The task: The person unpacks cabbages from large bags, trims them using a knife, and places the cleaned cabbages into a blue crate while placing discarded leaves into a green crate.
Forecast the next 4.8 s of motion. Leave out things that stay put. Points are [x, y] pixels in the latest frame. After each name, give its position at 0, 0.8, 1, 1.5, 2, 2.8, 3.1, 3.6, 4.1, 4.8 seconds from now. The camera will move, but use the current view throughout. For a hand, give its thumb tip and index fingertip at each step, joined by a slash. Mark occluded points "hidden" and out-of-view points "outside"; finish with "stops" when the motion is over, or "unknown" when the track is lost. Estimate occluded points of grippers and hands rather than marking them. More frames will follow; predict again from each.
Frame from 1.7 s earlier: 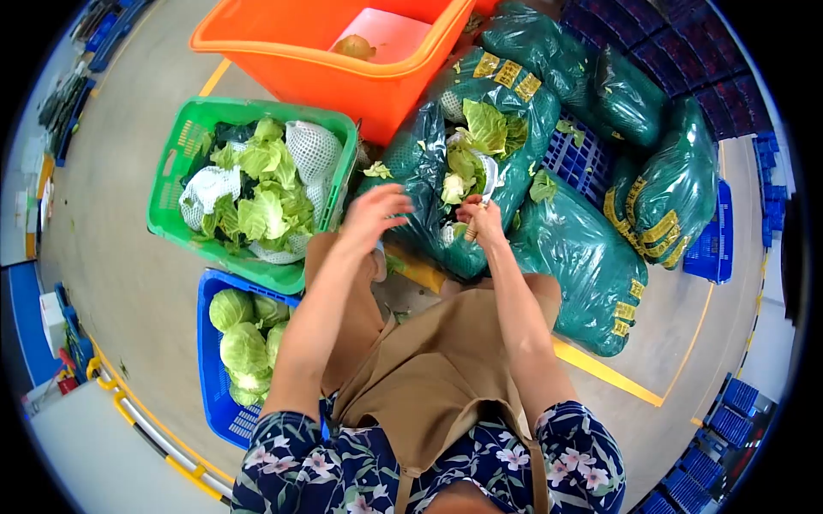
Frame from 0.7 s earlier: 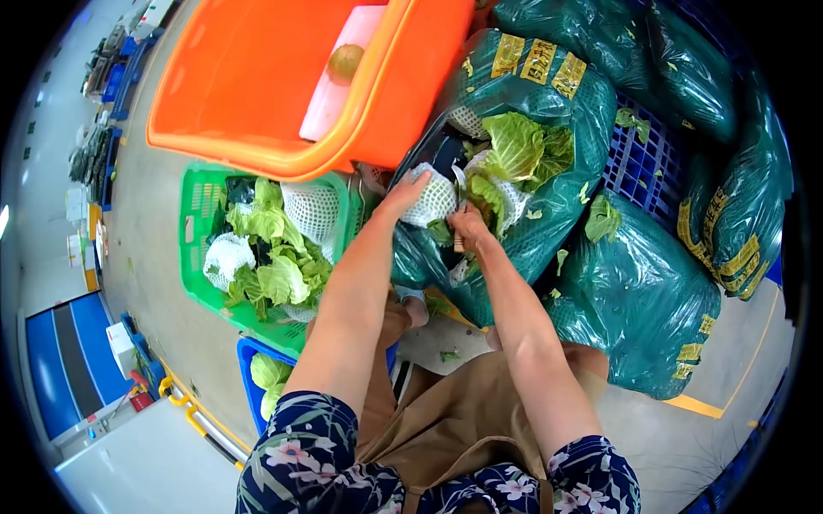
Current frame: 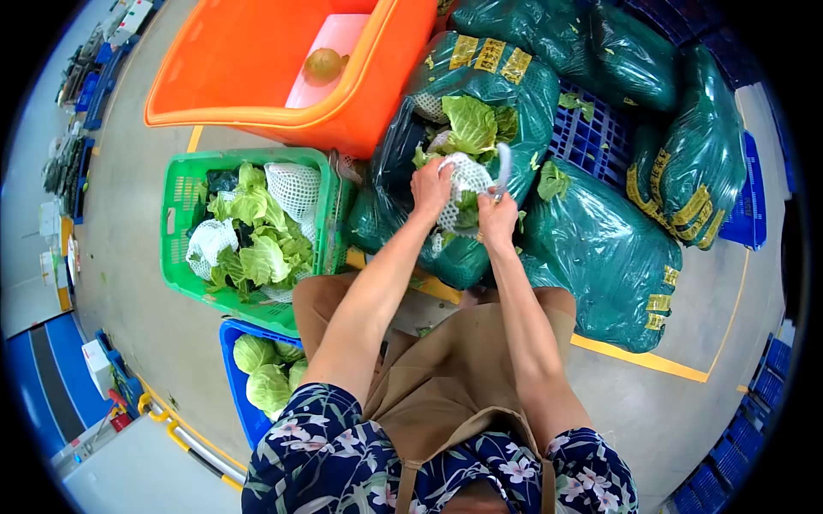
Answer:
curved knife with wooden handle: [502, 182] [512, 190] [506, 186] [503, 177] [510, 188] [525, 215] [518, 205] [496, 207] [517, 206] [505, 203]
green cabbage: [463, 188] [458, 205] [453, 213] [443, 211] [473, 214] [485, 216] [473, 217] [469, 215] [477, 217] [478, 212]
white foam net sleeve: [463, 182] [464, 180] [465, 189] [466, 179] [479, 184] [494, 190] [482, 190] stops
left hand: [452, 167]/[442, 161] [434, 173]/[435, 179] [429, 186]/[429, 193] [451, 215]/[429, 185] [484, 239]/[448, 189] [491, 241]/[464, 194] [482, 239]/[452, 195] [467, 214]/[457, 200] [483, 228]/[471, 197] [497, 240]/[491, 201]
right hand: [481, 197]/[489, 193] [506, 201]/[512, 200] [505, 199]/[511, 197] [500, 187]/[506, 187] [506, 207]/[521, 204] [510, 226]/[513, 225] [518, 224]/[517, 219] [469, 234]/[491, 205] [495, 214]/[499, 202] [506, 197]/[512, 193]

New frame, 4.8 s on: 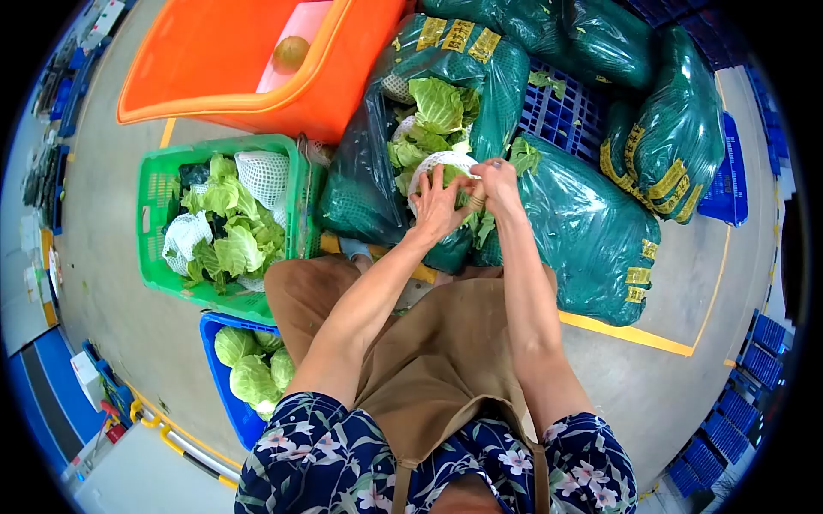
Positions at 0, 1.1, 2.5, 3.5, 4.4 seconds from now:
curved knife with wooden handle: [473, 177] [475, 222] [475, 199] [507, 174] [493, 215]
green cabbage: [446, 188] [445, 200] [436, 198] [468, 173] [527, 172]
left hand: [467, 215]/[459, 177] [450, 221]/[442, 181] [433, 191]/[423, 174] [455, 168]/[436, 144] [434, 161]/[413, 137]
right hand: [474, 171]/[480, 167] [476, 204]/[471, 228] [458, 194]/[462, 208] [485, 166]/[494, 168] [539, 180]/[507, 159]

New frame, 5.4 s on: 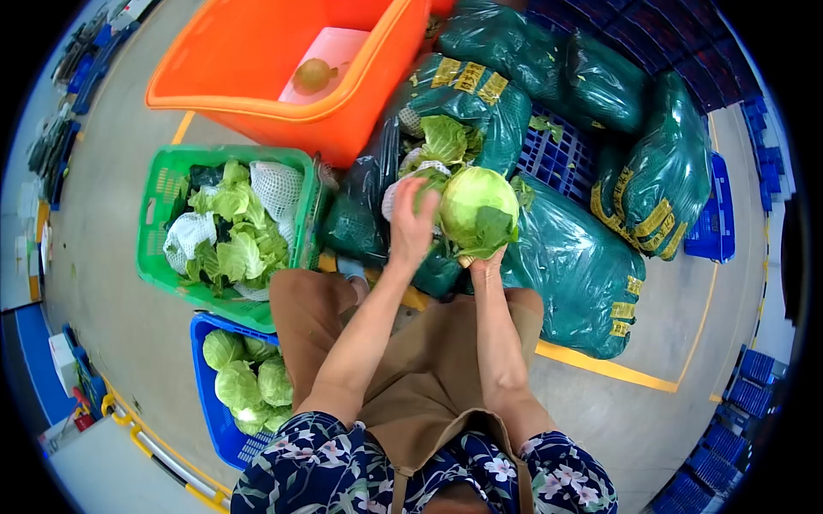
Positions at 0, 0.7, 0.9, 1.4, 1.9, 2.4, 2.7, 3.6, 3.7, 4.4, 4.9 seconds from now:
curved knife with wooden handle: [465, 260] [306, 210] [327, 193] [442, 213] [326, 202] [339, 222] [424, 218] [443, 173] [445, 177] [458, 246] [457, 255]
green cabbage: [478, 211] [242, 236] [242, 236] [263, 222] [260, 220] [219, 253] [200, 393] hidden hidden hidden hidden
white foam net sleeve: [405, 193] [405, 193] [405, 193] [405, 193] [405, 193] [405, 193] [405, 193] [427, 149] [424, 148] [416, 147] [416, 147]
green cabbage: hidden hidden hidden hidden hidden hidden hidden [418, 245] [418, 245] [431, 256] [424, 256]
white foam net sleeve: hidden hidden hidden hidden hidden hidden hidden [414, 245] [414, 245] [424, 259] [420, 257]
open dark green plastic bag: [437, 161] [437, 161] [437, 161] [437, 161] [437, 161] [437, 161] [437, 161] [430, 175] [432, 178] [435, 181] [441, 164]
dark green cabbage leaf: [491, 229] [319, 261] [325, 230] hidden hidden hidden hidden hidden hidden hidden hidden
left hand: [441, 202]/[427, 182] [298, 264]/[293, 252] [303, 232]/[296, 220] [284, 231]/[260, 221] [281, 230]/[263, 205] [234, 266]/[237, 256] [194, 400]/[201, 380] [409, 199]/[410, 205] [423, 220]/[421, 223] [416, 236]/[420, 252] [415, 244]/[414, 261]
right hand: [510, 222]/[485, 205] [286, 217]/[287, 222] [314, 206]/[305, 202] [423, 205]/[425, 199] [314, 212]/[315, 208] [326, 232]/[330, 226] [402, 227]/[405, 222] [435, 185]/[434, 170] [436, 185]/[433, 174] [450, 253]/[458, 254] [447, 264]/[445, 252]

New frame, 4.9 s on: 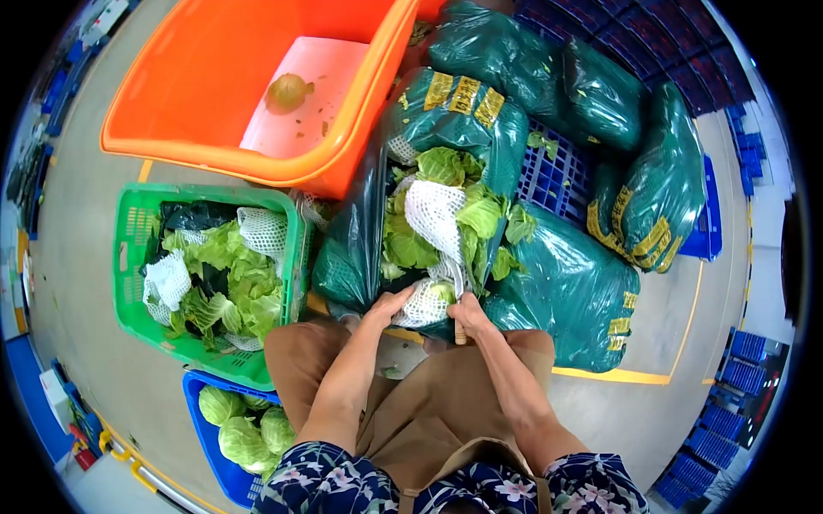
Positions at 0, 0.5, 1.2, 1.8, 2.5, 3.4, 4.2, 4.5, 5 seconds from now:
curved knife with wooden handle: [459, 298] [476, 305] [497, 274] [495, 258] [465, 207] [499, 214] [469, 259] [464, 252] [461, 247]
green cabbage: [426, 302] [439, 303] [454, 268] [457, 236] [427, 225] [440, 249] [450, 258] [444, 253] [444, 248]
white foam net sleeve: [420, 303] [433, 303] [453, 266] [441, 238] [418, 254] [441, 216] [439, 225] [442, 225] [432, 221]
left hand: [413, 287]/[412, 302] [439, 319]/[420, 293] [444, 267]/[437, 250] [416, 205]/[421, 206] [431, 226]/[393, 215] [449, 264]/[422, 214] [449, 277]/[439, 232] [444, 267]/[431, 223] [443, 265]/[430, 222]
right hand: [450, 309]/[446, 294] [464, 315]/[456, 291] [482, 281]/[478, 239] [495, 237]/[497, 223] [450, 221]/[459, 207] [480, 218]/[487, 231] [471, 274]/[474, 268] [468, 269]/[470, 264] [465, 265]/[464, 261]

